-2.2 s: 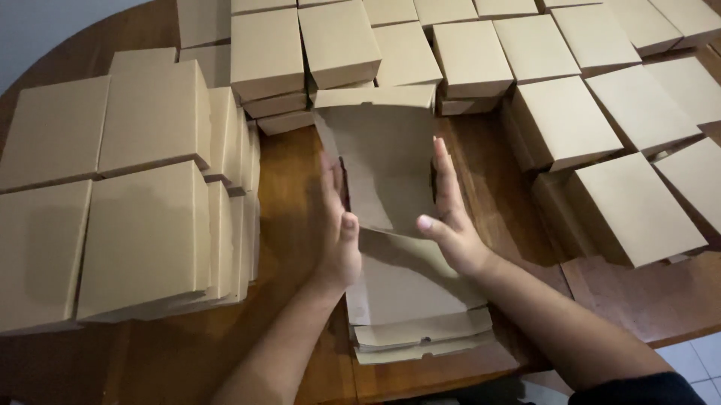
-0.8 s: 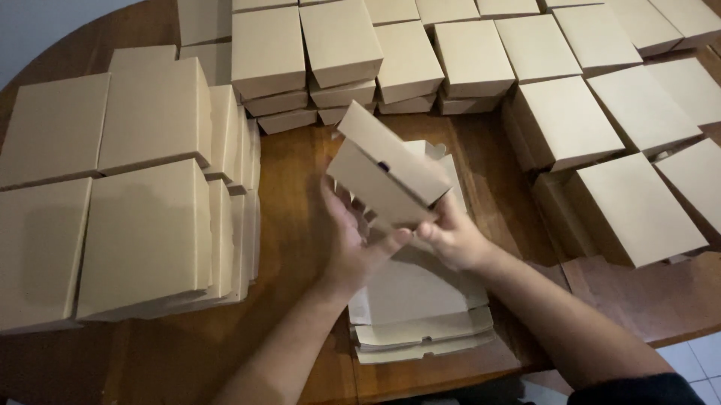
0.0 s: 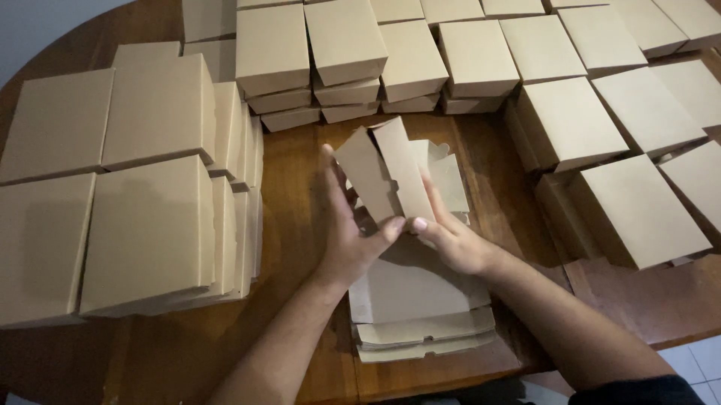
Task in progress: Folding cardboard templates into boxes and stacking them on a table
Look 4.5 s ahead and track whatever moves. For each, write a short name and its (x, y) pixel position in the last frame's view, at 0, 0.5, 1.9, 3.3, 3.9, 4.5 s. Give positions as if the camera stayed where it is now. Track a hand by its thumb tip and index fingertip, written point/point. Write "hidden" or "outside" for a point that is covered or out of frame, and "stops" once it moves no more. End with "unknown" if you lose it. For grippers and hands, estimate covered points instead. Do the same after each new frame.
folded brown cardboard box: (383, 178) (386, 204) (388, 208) (411, 231) (407, 210) (417, 204)
left hand: (397, 219)/(316, 142) (378, 213)/(351, 170) (407, 243)/(354, 189) (401, 227)/(390, 221) (373, 215)/(373, 207) (339, 198)/(368, 170)
right hand: (416, 217)/(411, 160) (390, 267)/(385, 183) (417, 230)/(409, 187) (458, 216)/(429, 210) (412, 231)/(423, 172) (461, 247)/(468, 183)

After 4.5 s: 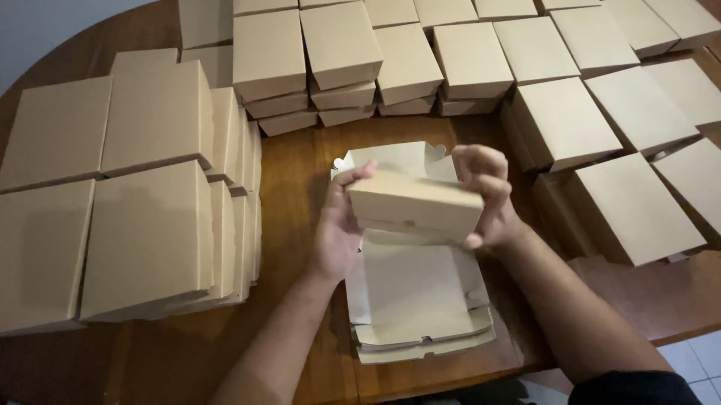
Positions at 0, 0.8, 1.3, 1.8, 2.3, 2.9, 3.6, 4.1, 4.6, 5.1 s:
folded brown cardboard box: (415, 206) (393, 142) (388, 141) (379, 27) outside outside outside (265, 1) stops
left hand: (337, 200)/(366, 172) (380, 204)/(373, 196) (378, 203)/(377, 196) (324, 173)/(319, 152) (323, 174)/(323, 159) (326, 180)/(328, 167) (325, 178)/(327, 167) (325, 177)/(332, 164) (349, 187)/(340, 153) (341, 184)/(337, 155)
right hand: (459, 247)/(465, 184) (420, 196)/(453, 136) (419, 196)/(427, 169) (415, 82)/(426, 59) outside (306, 1)/outside outside outside (443, 156)/(448, 128) (437, 173)/(444, 153)

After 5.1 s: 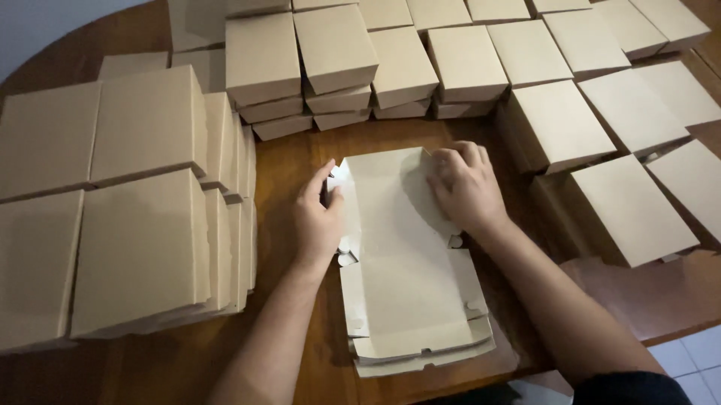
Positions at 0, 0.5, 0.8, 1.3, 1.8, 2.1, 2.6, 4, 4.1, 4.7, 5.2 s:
flat cardboard box template: (403, 250) (402, 249) (402, 249) (436, 280) (412, 266) stops
left hand: (335, 190)/(331, 161) (341, 189)/(337, 161) (343, 188)/(337, 157) (348, 199)/(355, 193) (347, 194)/(343, 183) (361, 192)/(358, 181) (406, 223)/(421, 188) (408, 227)/(421, 187) (408, 230)/(422, 190) stops
right hand: (431, 178)/(437, 158) (434, 173)/(436, 151) (430, 165)/(441, 159) (472, 161)/(468, 158) (428, 182)/(429, 166) (423, 189)/(424, 182) (424, 177)/(428, 158) (430, 175)/(432, 152) (428, 186)/(430, 157) stops

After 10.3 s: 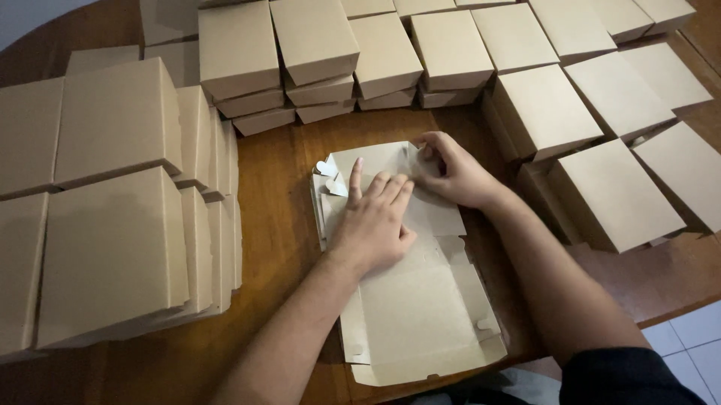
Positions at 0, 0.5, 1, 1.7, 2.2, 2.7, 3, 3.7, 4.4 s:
left hand: (400, 233)/(410, 184) (402, 231)/(410, 184) (403, 231)/(410, 183) (403, 234)/(410, 175) (403, 231)/(411, 176) (354, 201)/(328, 181) (354, 208)/(363, 187) (361, 217)/(355, 180) (361, 210)/(359, 200)
right hand: (417, 177)/(417, 141) (416, 182)/(416, 143) (418, 182)/(416, 144) (414, 161)/(417, 137) (416, 160)/(418, 141) (407, 187)/(426, 178) (405, 196)/(413, 176) (384, 227)/(361, 184) (372, 220)/(361, 193)

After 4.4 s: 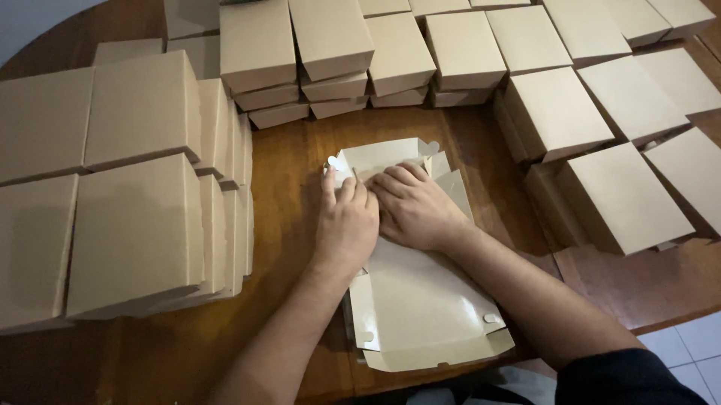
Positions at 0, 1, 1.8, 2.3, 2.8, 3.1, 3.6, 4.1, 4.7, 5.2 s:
left hand: (370, 204)/(369, 194) (370, 211)/(366, 190) (375, 217)/(367, 196) (375, 214)/(361, 185) (372, 208)/(366, 173) (370, 208)/(366, 187) (374, 207)/(367, 182) (373, 212)/(358, 178) (376, 210)/(366, 178) (372, 211)/(360, 175)
right hand: (380, 213)/(371, 187) (380, 217)/(373, 190) (381, 218)/(370, 186) (400, 199)/(404, 155) (405, 201)/(410, 164) (402, 199)/(416, 176) (405, 200)/(418, 168) (405, 201)/(419, 160) (404, 205)/(416, 172) (401, 203)/(415, 167)

